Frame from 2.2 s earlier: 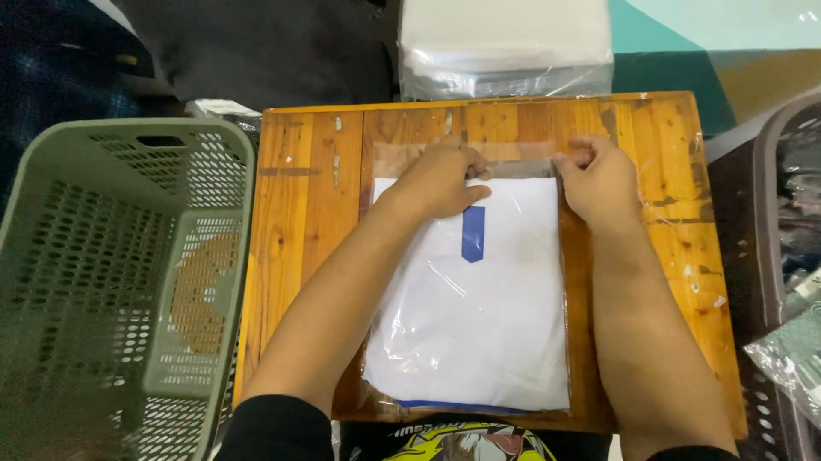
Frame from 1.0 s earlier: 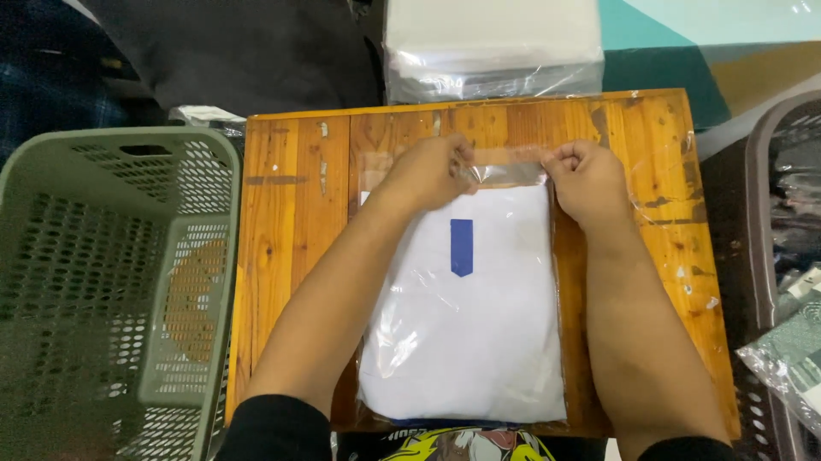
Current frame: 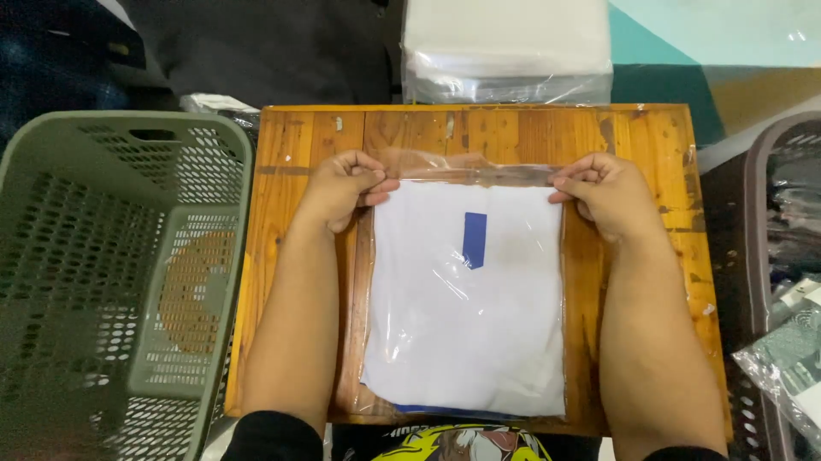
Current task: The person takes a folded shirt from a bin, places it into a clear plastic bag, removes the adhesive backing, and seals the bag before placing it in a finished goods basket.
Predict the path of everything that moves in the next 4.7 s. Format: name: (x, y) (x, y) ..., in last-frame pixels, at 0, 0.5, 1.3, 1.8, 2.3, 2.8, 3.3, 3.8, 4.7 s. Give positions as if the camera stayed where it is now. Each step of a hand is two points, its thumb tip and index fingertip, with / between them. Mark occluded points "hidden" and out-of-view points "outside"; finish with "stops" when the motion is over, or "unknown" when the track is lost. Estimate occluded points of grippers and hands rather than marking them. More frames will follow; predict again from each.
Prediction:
left hand: (382, 176)/(383, 168) (371, 173)/(379, 182) (383, 191)/(377, 179) (383, 193)/(383, 176) (382, 192)/(385, 177) (382, 199)/(385, 180) (380, 203)/(391, 186) (375, 212)/(382, 193) (431, 253)/(405, 209)
right hand: (556, 187)/(559, 171) (560, 195)/(557, 183) (575, 188)/(566, 189) (568, 200)/(568, 181) (566, 212)/(565, 186) (564, 228)/(565, 192) (565, 223)/(569, 182) (570, 227)/(580, 186) (516, 260)/(533, 220)

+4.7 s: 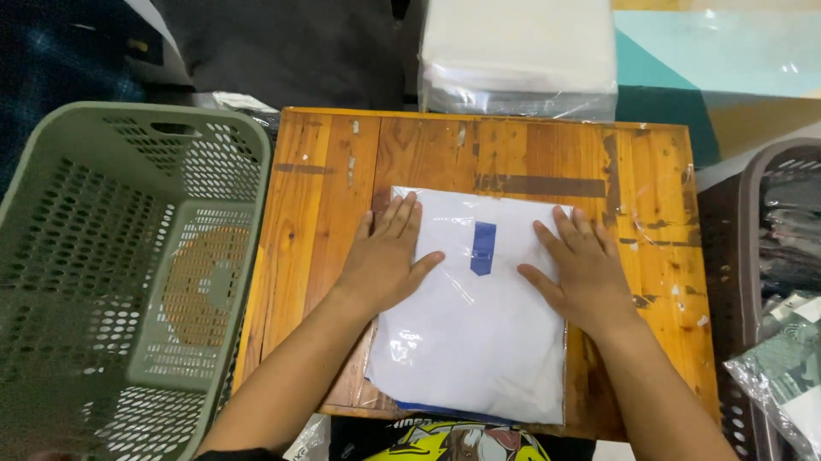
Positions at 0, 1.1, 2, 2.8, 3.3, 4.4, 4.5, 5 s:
white shirt with blue trim in clear plastic bag: (472, 305) (474, 306) (475, 308) (474, 309) (470, 306) (518, 277) (527, 265) (461, 273)
left hand: (442, 252)/(418, 210) (468, 320)/(447, 260) (481, 260)/(475, 218) (473, 265)/(468, 222) (486, 436)/(507, 363) (416, 270)/(323, 209) (415, 268)/(357, 218) (368, 267)/(377, 253)
right hand: (521, 265)/(538, 227) (465, 337)/(497, 265) (488, 273)/(495, 229) (487, 278)/(494, 236) (560, 343)/(545, 322) (588, 297)/(575, 267) (598, 280)/(583, 261) (559, 267)/(546, 226)

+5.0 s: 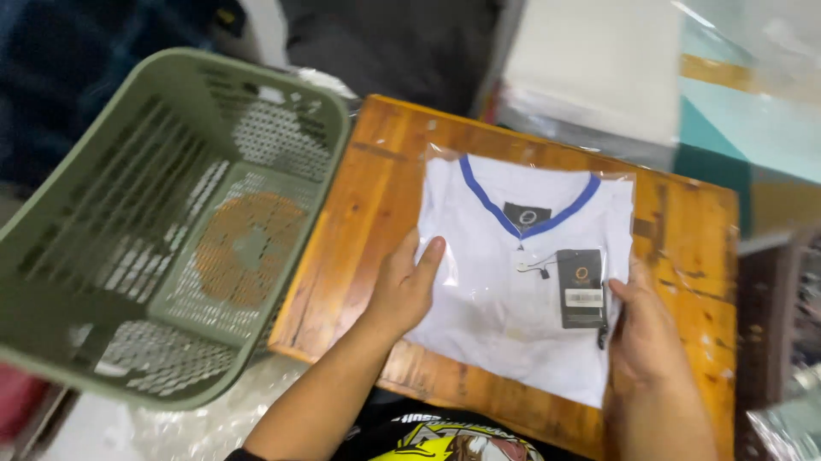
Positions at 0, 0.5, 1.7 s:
white shirt with blue trim in clear plastic bag: (520, 271) (414, 211) (185, 284)
left hand: (441, 245)/(444, 238) (281, 284)/(278, 283) (126, 327)/(141, 300)
right hand: (612, 285)/(602, 247) (529, 184)/(524, 173) (215, 249)/(198, 233)

